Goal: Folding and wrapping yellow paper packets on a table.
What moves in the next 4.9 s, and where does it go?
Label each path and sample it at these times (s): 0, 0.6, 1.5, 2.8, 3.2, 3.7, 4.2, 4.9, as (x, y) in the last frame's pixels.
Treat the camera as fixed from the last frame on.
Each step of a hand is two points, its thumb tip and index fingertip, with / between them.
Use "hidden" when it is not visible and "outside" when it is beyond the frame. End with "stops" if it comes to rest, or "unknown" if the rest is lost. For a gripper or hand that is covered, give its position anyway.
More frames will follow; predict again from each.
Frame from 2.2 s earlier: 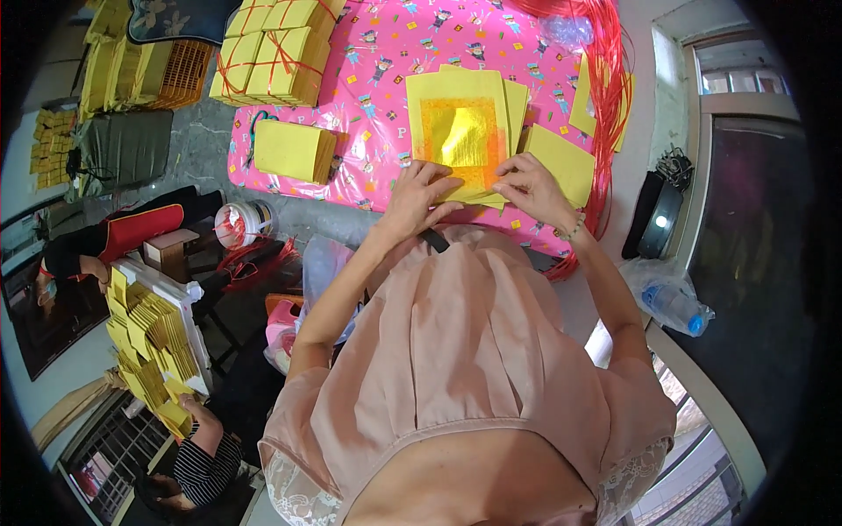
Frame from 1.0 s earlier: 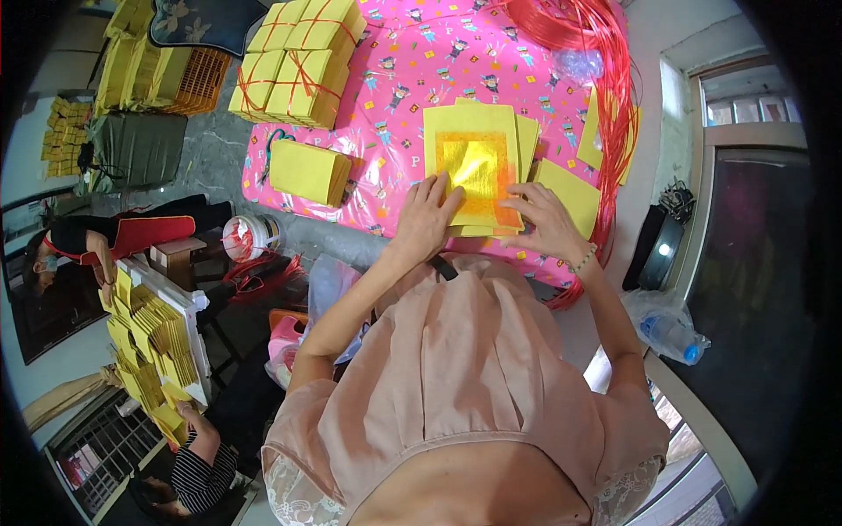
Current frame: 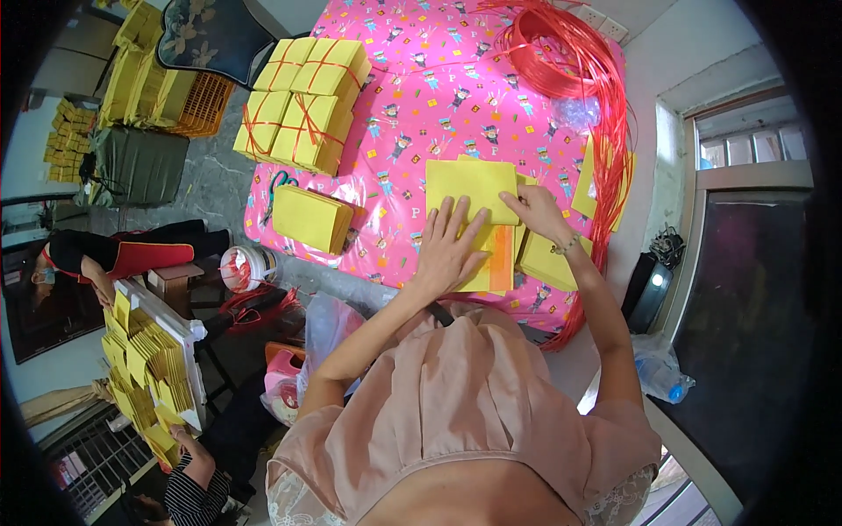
yellow paper sheet with gold foil: (471, 192) (469, 193) (466, 194) (468, 194) (470, 191) (443, 181) (303, 217) (312, 215)
left hand: (485, 255)/(483, 210) (482, 255)/(481, 211) (483, 255)/(477, 212) (468, 251)/(463, 210) (439, 225)/(423, 202) (438, 202)/(417, 187) (294, 233)/(281, 231) (305, 229)/(288, 230)
right hand: (500, 194)/(523, 209) (473, 177)/(474, 155) (485, 212)/(490, 205) (483, 226)/(490, 214) (487, 223)/(486, 207) (471, 228)/(464, 209) (498, 242)/(492, 221) (506, 252)/(501, 234)

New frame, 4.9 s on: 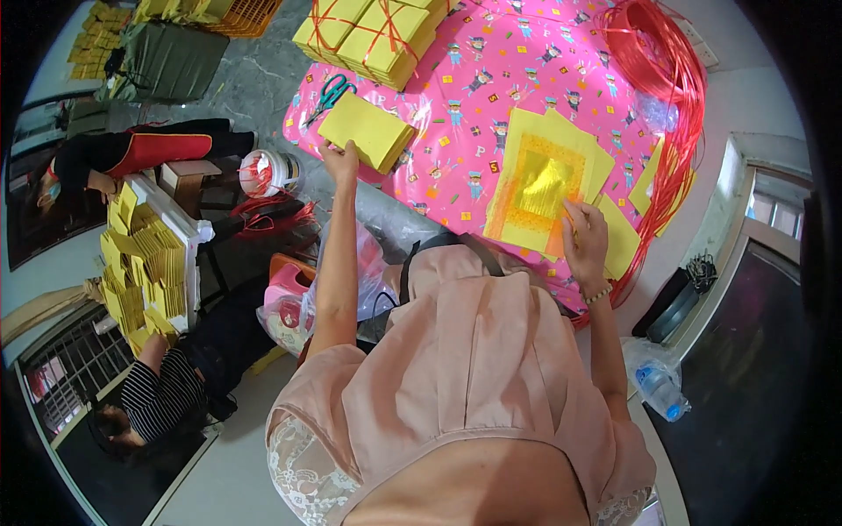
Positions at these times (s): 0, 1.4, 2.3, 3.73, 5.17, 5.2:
yellow paper sheet with gold foil: (542, 183) (539, 181) (539, 179) (547, 155) (540, 151) (540, 151)
left hand: (350, 141)/(331, 138) (524, 245)/(530, 225) (522, 246)/(525, 223) (526, 167)/(512, 128) unknown
right hand: (567, 220)/(568, 201) (556, 255)/(560, 242) (559, 245)/(561, 244) (571, 174)/(579, 187) (549, 133)/(551, 118) (549, 132)/(552, 118)

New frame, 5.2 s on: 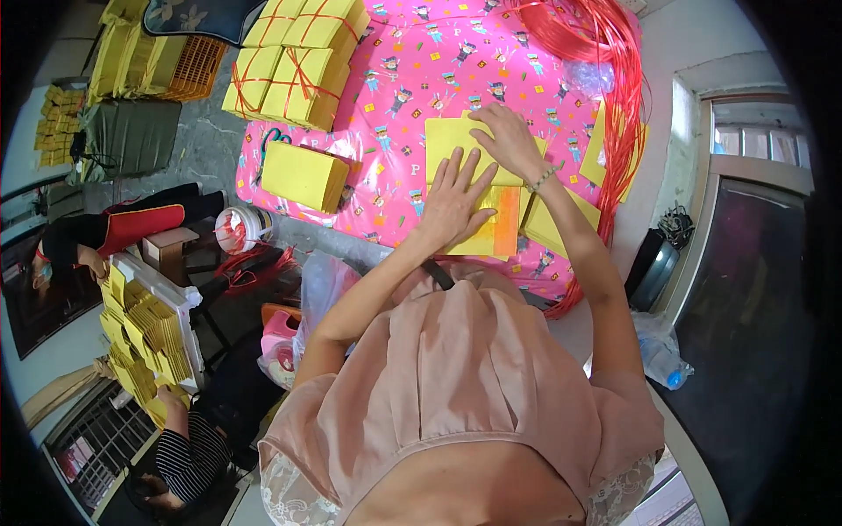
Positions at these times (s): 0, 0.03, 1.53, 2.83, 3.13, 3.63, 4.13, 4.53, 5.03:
yellow paper sheet with gold foil: (471, 153) (471, 153) (472, 149) (301, 173) (296, 170) (307, 175) (302, 175) stops
yellow paper sheet with gold foil: (492, 224) (492, 224) (492, 224) (492, 224) (492, 224) (492, 224) (492, 224) (492, 224) (482, 203)
right hand: (474, 133)/(474, 117) (474, 132)/(474, 116) (491, 182)/(504, 174) (506, 206)/(501, 193) (513, 209)/(507, 196) (518, 210)/(512, 198) (514, 237)/(510, 221) (511, 253)/(510, 233) (510, 244)/(513, 238)

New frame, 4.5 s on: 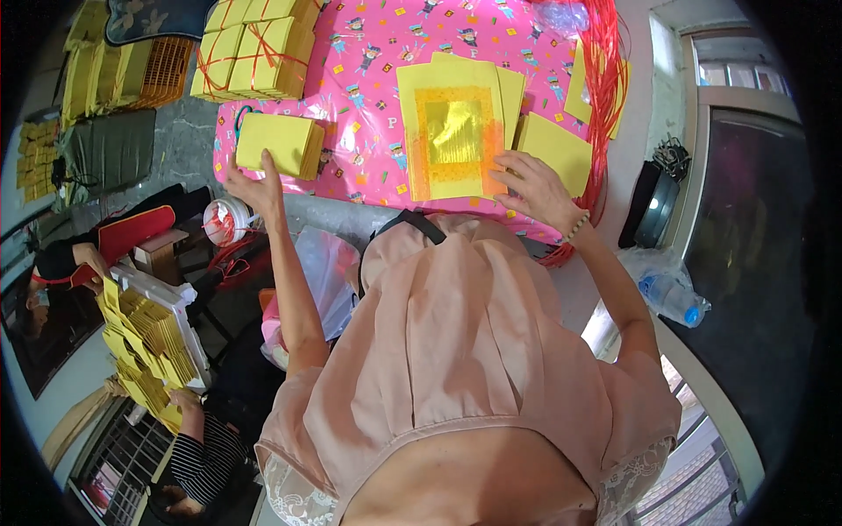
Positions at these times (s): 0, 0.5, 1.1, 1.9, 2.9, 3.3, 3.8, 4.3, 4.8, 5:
yellow paper sheet with gold foil: (451, 131) (450, 126) (452, 115) (449, 93) (447, 92) (444, 95) (446, 92) stops
left hand: (265, 152)/(231, 155) (461, 204)/(458, 168) (437, 171)/(449, 149) (471, 160)/(473, 116) (480, 153)/(474, 106) (481, 154)/(473, 107) (479, 153)/(473, 106) (480, 154)/(472, 106) (468, 146)/(459, 101) (439, 131)/(434, 93)
right hand: (502, 195)/(498, 174) (500, 184)/(502, 179) (494, 160)/(491, 134) (479, 95)/(499, 108) (476, 65)/(488, 40) (453, 81)/(451, 62) (482, 113)/(487, 107) (476, 122)/(483, 117) (479, 121)/(489, 114) (477, 127)/(478, 105)

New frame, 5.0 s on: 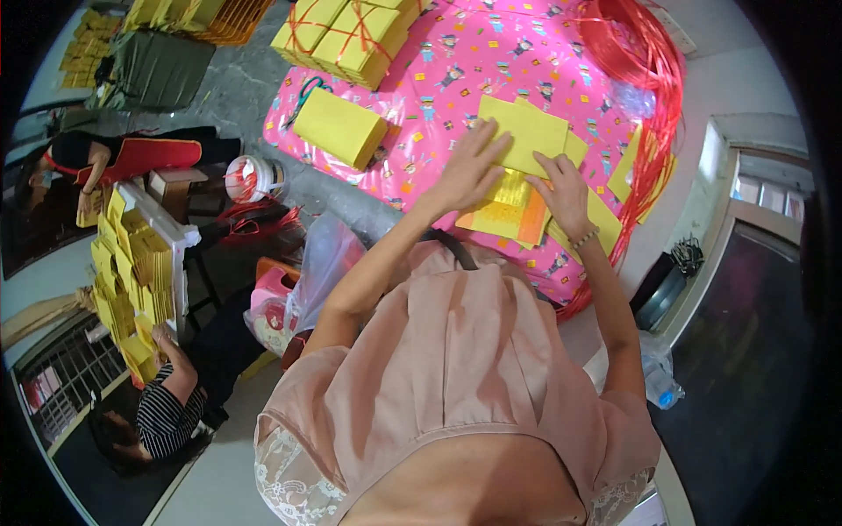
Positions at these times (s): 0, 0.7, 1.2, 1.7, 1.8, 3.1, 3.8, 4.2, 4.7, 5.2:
yellow paper sheet with gold foil: (521, 135) (522, 128) (388, 117) (344, 129) (344, 129) (337, 124) stops
yellow paper sheet with gold foil: (504, 210) (504, 210) (504, 210) (504, 210) (504, 210) (504, 210) (512, 169) (516, 165) (526, 175) (530, 156)
left hand: (499, 170)/(508, 135) (511, 137)/(509, 137) (352, 122)/(359, 118) (318, 132)/(321, 132) (320, 133)/(322, 135) (314, 128)/(283, 126) (485, 233)/(492, 216) (487, 217)/(496, 209) (493, 237)/(510, 178) (507, 175)/(496, 154)
right hand: (532, 178)/(540, 158) (538, 169)/(541, 156) (544, 190)/(543, 175) (550, 197)/(547, 183) (551, 199)/(548, 185) (543, 230)/(545, 214) (536, 238)/(539, 220) (541, 228)/(542, 194) (551, 220)/(549, 199) (557, 184)/(559, 180)

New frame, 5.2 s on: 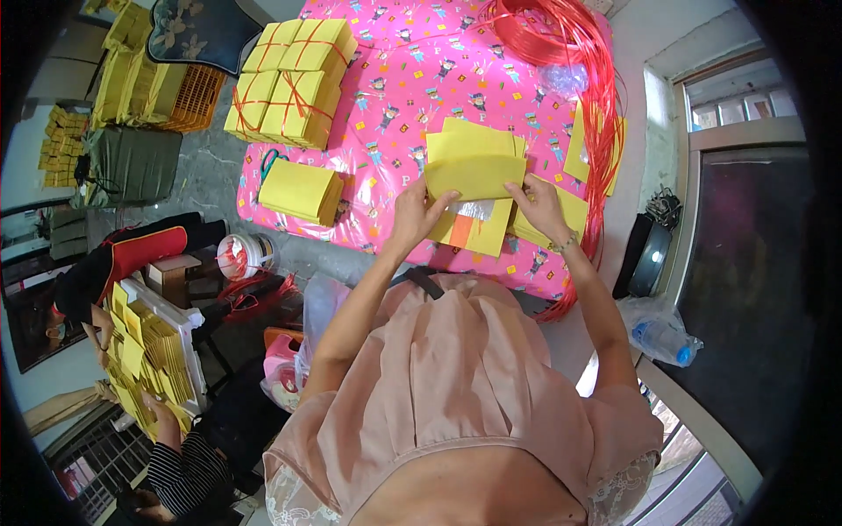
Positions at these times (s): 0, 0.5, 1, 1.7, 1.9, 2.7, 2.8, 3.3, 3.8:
left hand: (455, 194)/(441, 178) (453, 178)/(432, 171) (463, 195)/(454, 168) (459, 214)/(460, 190) (456, 207)/(451, 192) (449, 181)/(426, 157) (449, 180)/(425, 156) (448, 177)/(425, 153) (445, 177)/(436, 156)
right hand: (507, 186)/(510, 181) (501, 170)/(513, 179) (504, 179)/(514, 184) (501, 198)/(504, 190) (501, 195)/(503, 186) (497, 175)/(512, 186) stops

